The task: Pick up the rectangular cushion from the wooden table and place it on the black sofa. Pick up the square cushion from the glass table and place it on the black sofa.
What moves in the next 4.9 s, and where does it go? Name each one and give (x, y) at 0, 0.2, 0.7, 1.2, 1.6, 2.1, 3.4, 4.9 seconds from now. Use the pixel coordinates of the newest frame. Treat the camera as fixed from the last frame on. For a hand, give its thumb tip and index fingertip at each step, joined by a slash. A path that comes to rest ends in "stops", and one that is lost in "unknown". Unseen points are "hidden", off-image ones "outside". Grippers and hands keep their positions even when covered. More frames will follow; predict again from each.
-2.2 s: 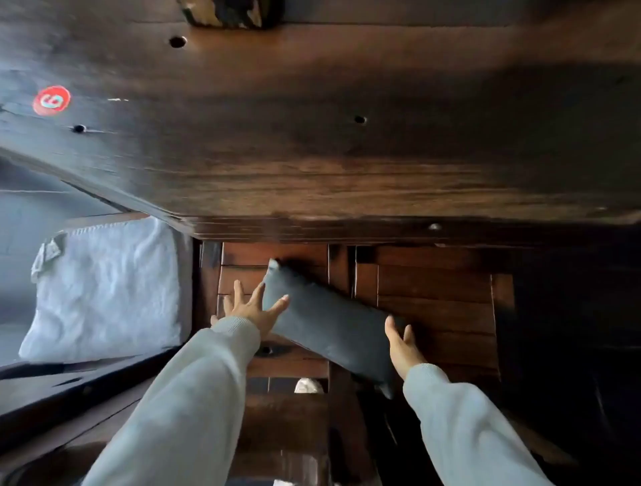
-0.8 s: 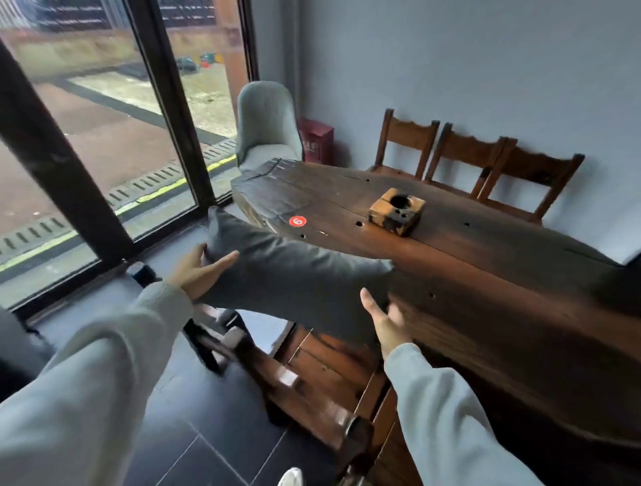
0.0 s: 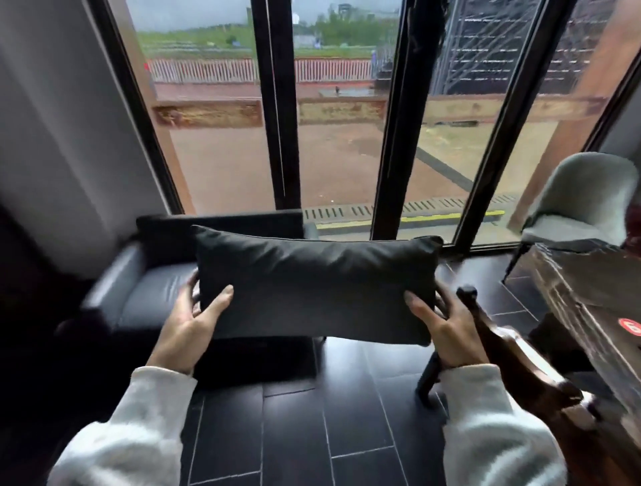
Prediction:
dark gray rectangular cushion: (317, 288) (254, 271) (225, 233) (253, 210) (281, 243) (298, 267) stops
left hand: (229, 288)/(211, 265) (166, 272)/(146, 251) (177, 230)/(155, 220) (221, 179)/(215, 186) (271, 214)/(270, 214) (296, 243)/(297, 240) (319, 265)/(334, 260) unknown
right hand: (406, 297)/(413, 276) (326, 273)/(335, 257) (264, 228)/(275, 215) (275, 206)/(283, 213) (294, 249)/(298, 254) (296, 278)/(299, 278) (328, 285)/(348, 297) unknown

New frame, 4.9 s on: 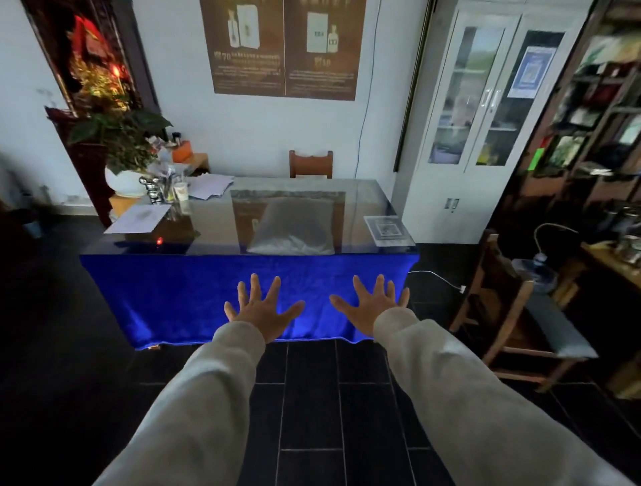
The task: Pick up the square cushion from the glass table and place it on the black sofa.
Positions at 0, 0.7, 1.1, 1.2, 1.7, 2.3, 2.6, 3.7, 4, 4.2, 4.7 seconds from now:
dark gray square cushion: (292, 225) (292, 225) (292, 223) (293, 225) (298, 231) (300, 230) (288, 256) outside hidden hidden hidden
left hand: (302, 302)/(275, 276) (292, 228)/(272, 228) (285, 223)/(272, 240) (286, 220)/(275, 243) (283, 228)/(270, 251) (286, 228)/(282, 253) (274, 264)/(271, 288) outside unknown
right hand: (332, 296)/(358, 275) (314, 222)/(331, 219) (303, 216)/(317, 214) (303, 212)/(316, 211) (293, 203)/(304, 198) (291, 196)/(303, 200) (272, 213)/(278, 215) outside unknown

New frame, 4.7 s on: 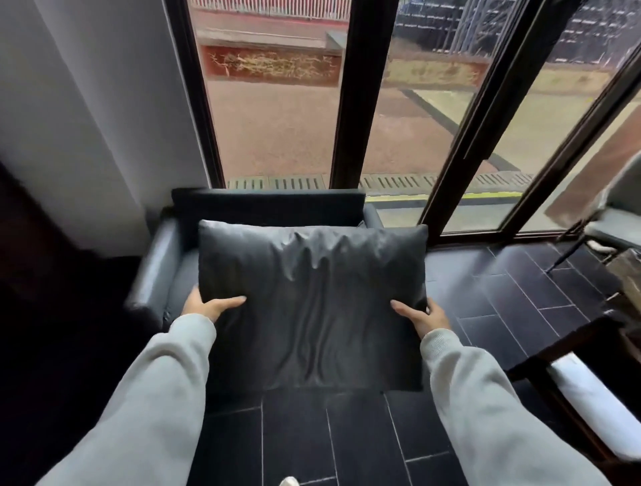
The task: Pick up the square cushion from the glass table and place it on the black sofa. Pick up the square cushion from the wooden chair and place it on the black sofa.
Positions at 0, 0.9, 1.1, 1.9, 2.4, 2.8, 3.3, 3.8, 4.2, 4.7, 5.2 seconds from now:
dark gray square cushion: (314, 306) (319, 177) (319, 182) (323, 216) (324, 213) (328, 208) stops
left hand: (245, 300)/(218, 282) (287, 179)/(277, 172) (288, 186)/(279, 178) (293, 212)/(285, 207) (293, 209)/(277, 210) (296, 180)/(282, 169) (208, 192)/(179, 187) outside unknown
right hand: (391, 305)/(407, 304) (358, 176)/(366, 171) (357, 187)/(364, 180) (354, 216)/(359, 216) (354, 213)/(362, 215) (313, 182)/(319, 171) (218, 183)/(217, 174) outside unknown

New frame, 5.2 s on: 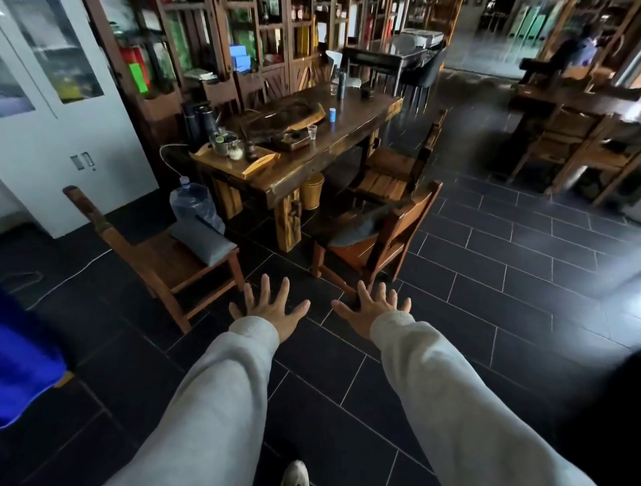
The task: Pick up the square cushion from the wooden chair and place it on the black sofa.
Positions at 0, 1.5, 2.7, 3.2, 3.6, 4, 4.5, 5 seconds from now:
dark gray square cushion with zipper: (363, 225) (376, 213) (412, 161) (535, 189) outside outside hidden hidden
left hand: (307, 301)/(285, 277) (364, 213)/(350, 221) (381, 169)/(365, 167) (482, 171)/(484, 162) outside outside unknown
right hand: (334, 300)/(361, 281) (393, 192)/(404, 188) (441, 147)/(457, 154) (605, 186)/(628, 234) outside unknown

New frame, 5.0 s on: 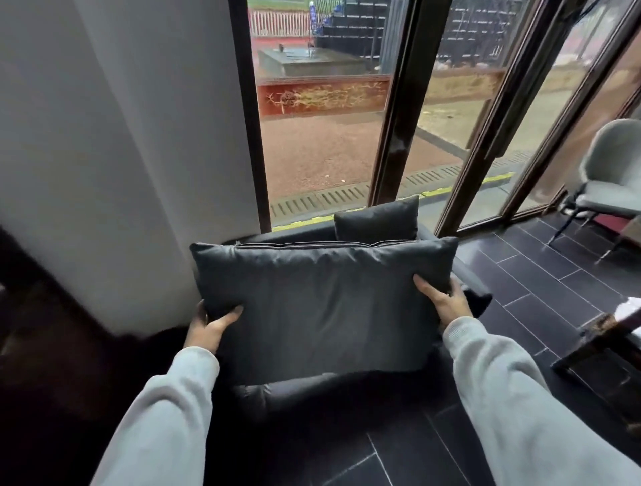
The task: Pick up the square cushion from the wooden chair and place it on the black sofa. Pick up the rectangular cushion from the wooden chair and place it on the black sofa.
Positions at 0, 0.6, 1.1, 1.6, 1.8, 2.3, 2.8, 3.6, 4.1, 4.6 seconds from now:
dark gray square cushion with zipper: (325, 311) (301, 258) (290, 255) (290, 263) (293, 260) (278, 269) stops
left hand: (242, 307)/(229, 299) (249, 251)/(238, 252) (248, 249)/(233, 252) (258, 249)/(231, 246) (262, 248)/(237, 244) (251, 261)/(227, 258) (135, 411)/(63, 447) unknown
right hand: (415, 277)/(425, 274) (348, 219)/(359, 224) (321, 217)/(330, 222) (316, 231)/(332, 228) (317, 233)/(333, 231) (288, 249)/(308, 246) (142, 377)/(125, 352) unknown

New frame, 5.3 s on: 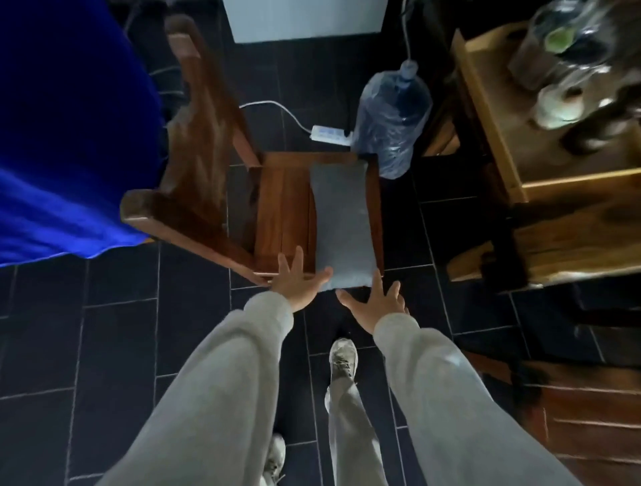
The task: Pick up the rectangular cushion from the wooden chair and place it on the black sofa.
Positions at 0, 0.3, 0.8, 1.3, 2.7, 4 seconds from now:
dark gray rectangular cushion: (343, 224) (343, 224) (339, 220) (415, 187) hidden hidden
left hand: (331, 266)/(296, 244) (344, 239)/(309, 231) (345, 213)/(316, 228) (421, 113)/(385, 150) unknown
right hand: (338, 289)/(379, 267) (347, 245)/(380, 238) (348, 228)/(369, 228) (441, 202)/(475, 194) unknown

